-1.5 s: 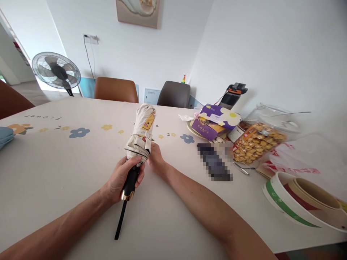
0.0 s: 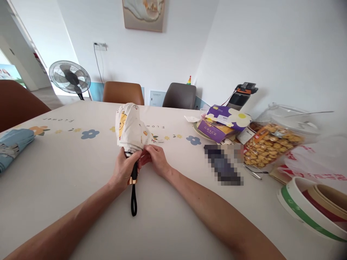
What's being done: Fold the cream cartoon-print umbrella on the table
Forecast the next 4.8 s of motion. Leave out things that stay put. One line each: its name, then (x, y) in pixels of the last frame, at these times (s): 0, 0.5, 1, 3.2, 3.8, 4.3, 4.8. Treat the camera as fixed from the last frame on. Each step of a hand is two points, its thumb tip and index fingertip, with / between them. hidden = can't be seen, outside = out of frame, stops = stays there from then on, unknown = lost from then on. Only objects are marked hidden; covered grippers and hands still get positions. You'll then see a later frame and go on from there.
cream cartoon-print umbrella: (131, 131) (139, 132) (138, 130) hidden (29, 71) (50, 97) (89, 146)
left hand: (141, 151)/(136, 152) (143, 160)/(138, 144) (143, 156)/(129, 139) unknown
right hand: (145, 147)/(143, 155) (149, 143)/(148, 150) (148, 143)/(147, 152) (152, 147)/(153, 154) (152, 146)/(153, 154) (169, 147)/(169, 154) (174, 148)/(172, 156)

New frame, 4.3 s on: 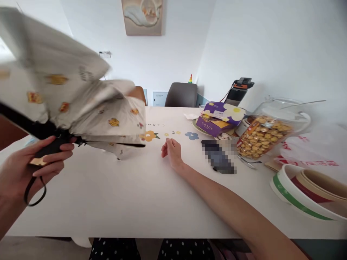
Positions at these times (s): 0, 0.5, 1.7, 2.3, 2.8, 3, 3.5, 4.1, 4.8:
cream cartoon-print umbrella: (70, 101) (99, 137) (128, 136) (126, 133) (130, 133) (130, 134) (127, 135) (122, 136) (119, 136)
left hand: (57, 141)/(67, 140) (80, 163)/(85, 160) (140, 149)/(140, 158) (136, 151)/(137, 156) (134, 147)/(134, 154) (133, 147)/(133, 152) (130, 146)/(133, 152) (130, 145)/(133, 151) (131, 143)/(131, 149)
right hand: (167, 140)/(167, 146) (171, 141)/(169, 148) (157, 144)/(160, 147) (149, 132)/(153, 140) (164, 129)/(162, 136) (165, 131)/(161, 138) (137, 149)/(139, 144) (135, 137)/(135, 135) (143, 127)/(142, 126)

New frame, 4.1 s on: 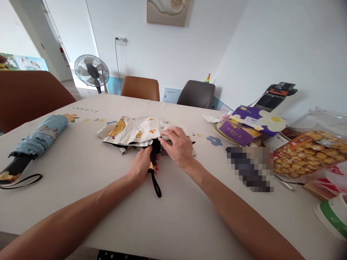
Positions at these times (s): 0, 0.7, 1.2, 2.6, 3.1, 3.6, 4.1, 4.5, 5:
cream cartoon-print umbrella: (145, 134) (144, 134) (145, 135) (153, 134) (153, 131) (155, 135) (155, 135) (153, 134) (152, 135)
left hand: (153, 146)/(156, 152) (155, 143)/(154, 150) (158, 150)/(155, 152) (152, 141)/(154, 148) (150, 143)/(152, 145) (153, 148)/(154, 151) (156, 146)/(156, 153) stops
right hand: (162, 137)/(160, 135) (175, 127)/(172, 126) (168, 133)/(169, 144) (169, 155)/(169, 160) (169, 157)/(169, 159) (169, 156)/(168, 158) (170, 156)/(167, 155) (165, 153)/(162, 147) (157, 148)/(157, 146)

